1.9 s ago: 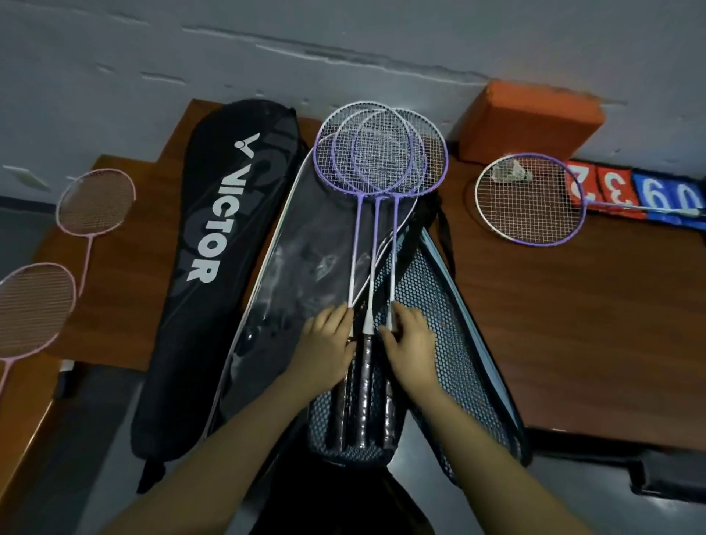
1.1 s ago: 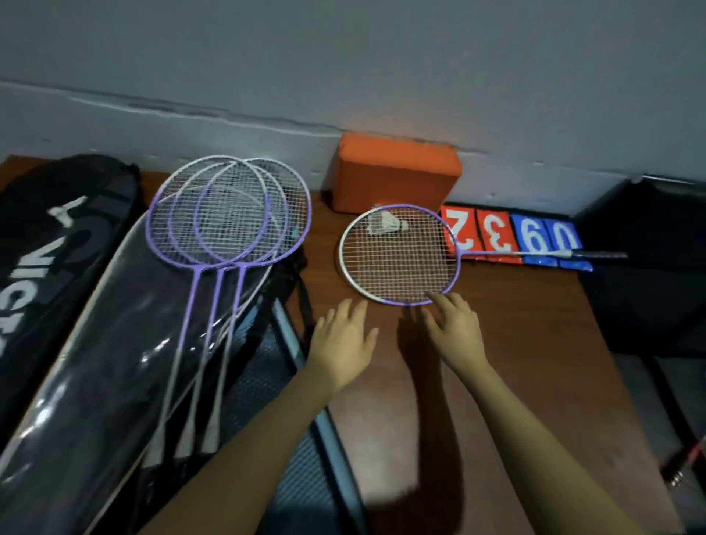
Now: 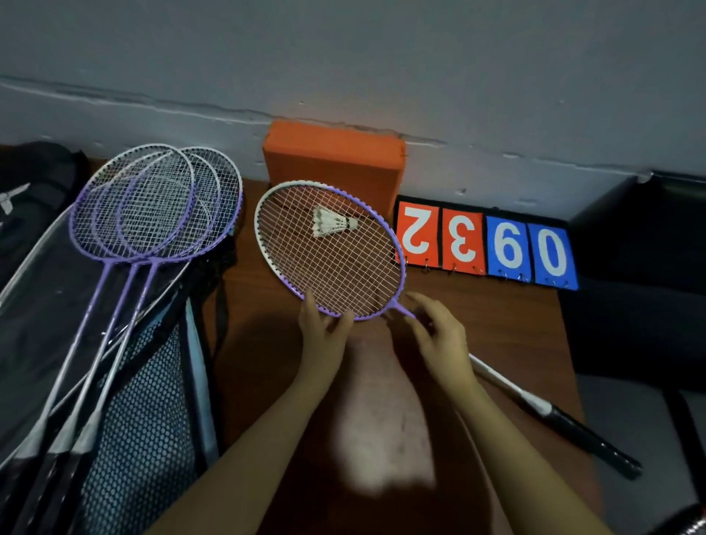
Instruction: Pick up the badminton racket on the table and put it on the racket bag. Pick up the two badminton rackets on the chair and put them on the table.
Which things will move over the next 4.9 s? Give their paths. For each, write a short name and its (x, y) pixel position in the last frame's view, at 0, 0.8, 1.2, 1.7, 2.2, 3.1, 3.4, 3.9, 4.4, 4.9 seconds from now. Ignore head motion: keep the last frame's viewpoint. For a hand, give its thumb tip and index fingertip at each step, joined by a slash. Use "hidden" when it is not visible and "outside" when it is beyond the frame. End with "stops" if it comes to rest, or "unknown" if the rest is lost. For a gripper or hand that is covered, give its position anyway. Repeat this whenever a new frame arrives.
purple and white badminton racket: (419, 322) (246, 345) (127, 334) (152, 281) (141, 286) hidden hidden hidden hidden hidden
left hand: (351, 312)/(311, 284) (150, 309)/(126, 263) (43, 313)/(63, 281) (112, 256)/(118, 224) (106, 270)/(113, 238) outside outside outside outside outside/(698, 508)
right hand: (407, 317)/(405, 292) (231, 358)/(212, 323) (92, 340)/(98, 306) (126, 288)/(137, 258) (124, 302)/(144, 273) outside outside outside outside outside

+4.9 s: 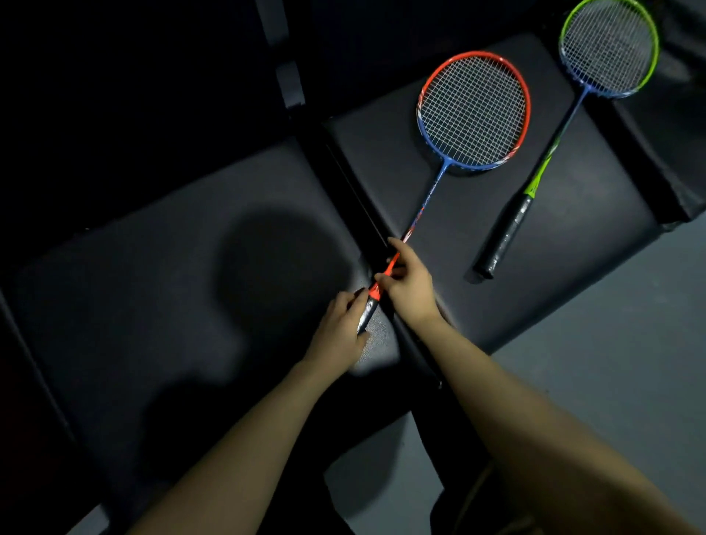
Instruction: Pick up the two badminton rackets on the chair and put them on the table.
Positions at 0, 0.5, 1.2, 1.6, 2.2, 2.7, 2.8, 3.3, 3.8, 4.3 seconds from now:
red and blue badminton racket: (434, 188) (551, 111) (563, 84) (575, 71) hidden hidden hidden hidden hidden hidden
green and blue badminton racket: (574, 113) (574, 113) (579, 112) (631, 106) hidden hidden hidden hidden hidden hidden
left hand: (369, 337)/(365, 290) (466, 269)/(465, 220) (498, 209)/(487, 179) (493, 260)/(483, 214) unknown
right hand: (378, 280)/(388, 242) (513, 212)/(524, 191) (522, 195)/(534, 186) (599, 221)/(603, 211) unknown

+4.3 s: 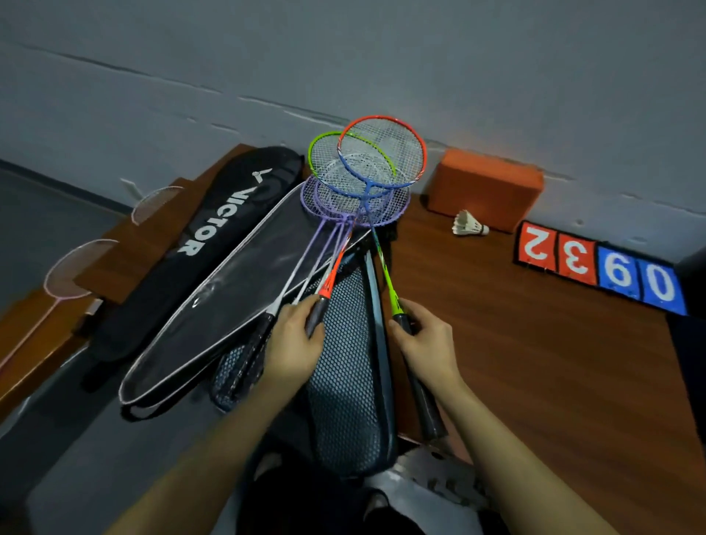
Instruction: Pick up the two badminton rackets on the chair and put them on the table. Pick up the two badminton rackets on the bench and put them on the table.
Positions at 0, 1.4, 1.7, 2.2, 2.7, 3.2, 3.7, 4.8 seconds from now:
red and blue badminton racket: (360, 207) (328, 230) stops
green and blue badminton racket: (373, 228) (332, 239) stops
pink badminton racket: (44, 317) (44, 317) (44, 317) (44, 317) (44, 317) (52, 311) (67, 271) outside
pink badminton racket with white grip label: (135, 228) (135, 228) (135, 228) (135, 228) (135, 228) (135, 228) (133, 238) (46, 192)
left hand: (320, 322)/(316, 292) (278, 331)/(286, 294) (241, 319)/(252, 297) (16, 305)/(33, 293) outside (44, 322)/(46, 318) (57, 285)/(64, 275) outside
right hand: (391, 322)/(398, 299) (295, 326)/(315, 304) (282, 331)/(298, 309) (87, 290)/(104, 271) (4, 285)/(10, 275) (55, 306)/(62, 298) (93, 278)/(121, 268) outside

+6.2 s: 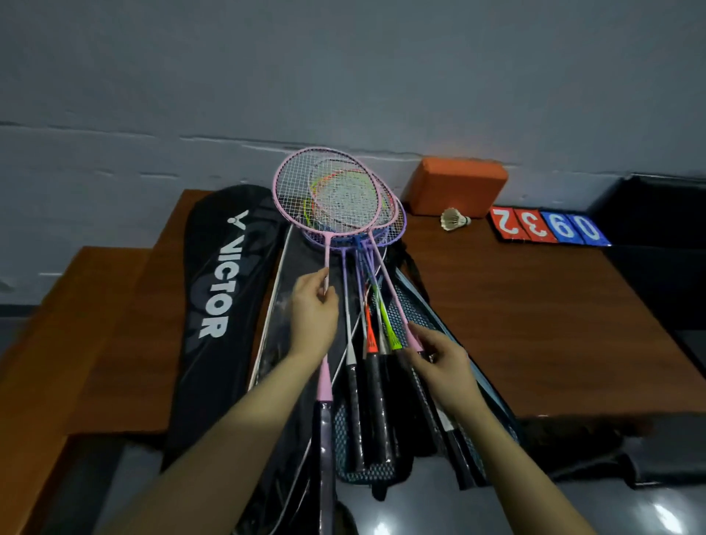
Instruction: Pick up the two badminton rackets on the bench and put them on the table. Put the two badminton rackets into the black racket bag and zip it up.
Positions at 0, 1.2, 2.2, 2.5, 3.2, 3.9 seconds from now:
pink badminton racket: (328, 260) (370, 257) (362, 255) stops
black Victor racket bag: (218, 314) (218, 314) (218, 314) (218, 314) (209, 317) (192, 314)
left hand: (328, 288)/(326, 267) (394, 329)/(377, 305) (237, 354)/(225, 350) (230, 371)/(221, 337) (214, 354)/(213, 332) (156, 326)/(142, 292)
right hand: (404, 348)/(407, 321) (408, 343)/(407, 319) (273, 329)/(274, 315) (239, 340)/(250, 317) (213, 316)/(214, 297) (203, 317)/(217, 284)

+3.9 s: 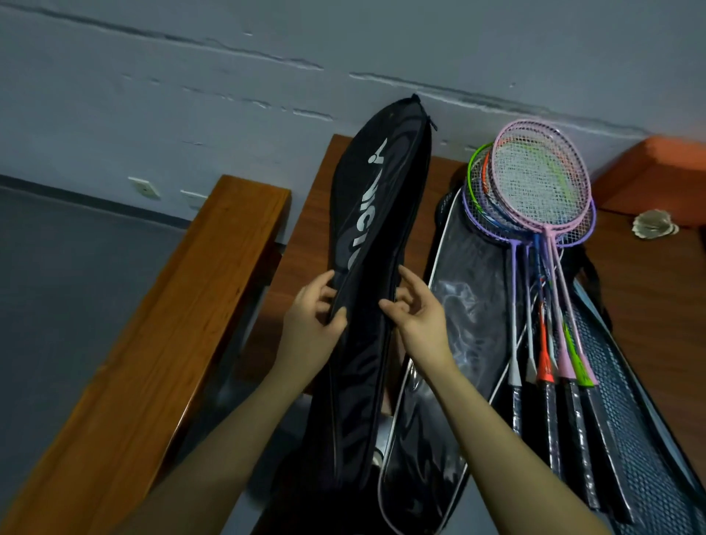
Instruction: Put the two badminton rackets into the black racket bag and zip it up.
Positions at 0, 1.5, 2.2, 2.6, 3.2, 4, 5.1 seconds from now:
pink badminton racket: (550, 258) (550, 258) (550, 258) (550, 258) (560, 265) (607, 292) (511, 297)
pink badminton racket with white grip label: (558, 260) (558, 260) (565, 265) (556, 264) (564, 266) (623, 294) (514, 298)
black Victor racket bag: (362, 292) (446, 277) (453, 294) (456, 293) (454, 289) (483, 302) (483, 325)
left hand: (344, 307)/(333, 267) (441, 244)/(446, 219) (473, 269)/(475, 248) (472, 269)/(473, 248) (466, 262)/(468, 242) (498, 247)/(491, 227) (499, 280)/(503, 259)
right hand: (383, 304)/(397, 268) (518, 297)/(521, 278) (581, 321)/(581, 309) (575, 302)/(562, 307) (560, 313)/(556, 303) (625, 351)/(617, 350) (529, 349)/(526, 326)

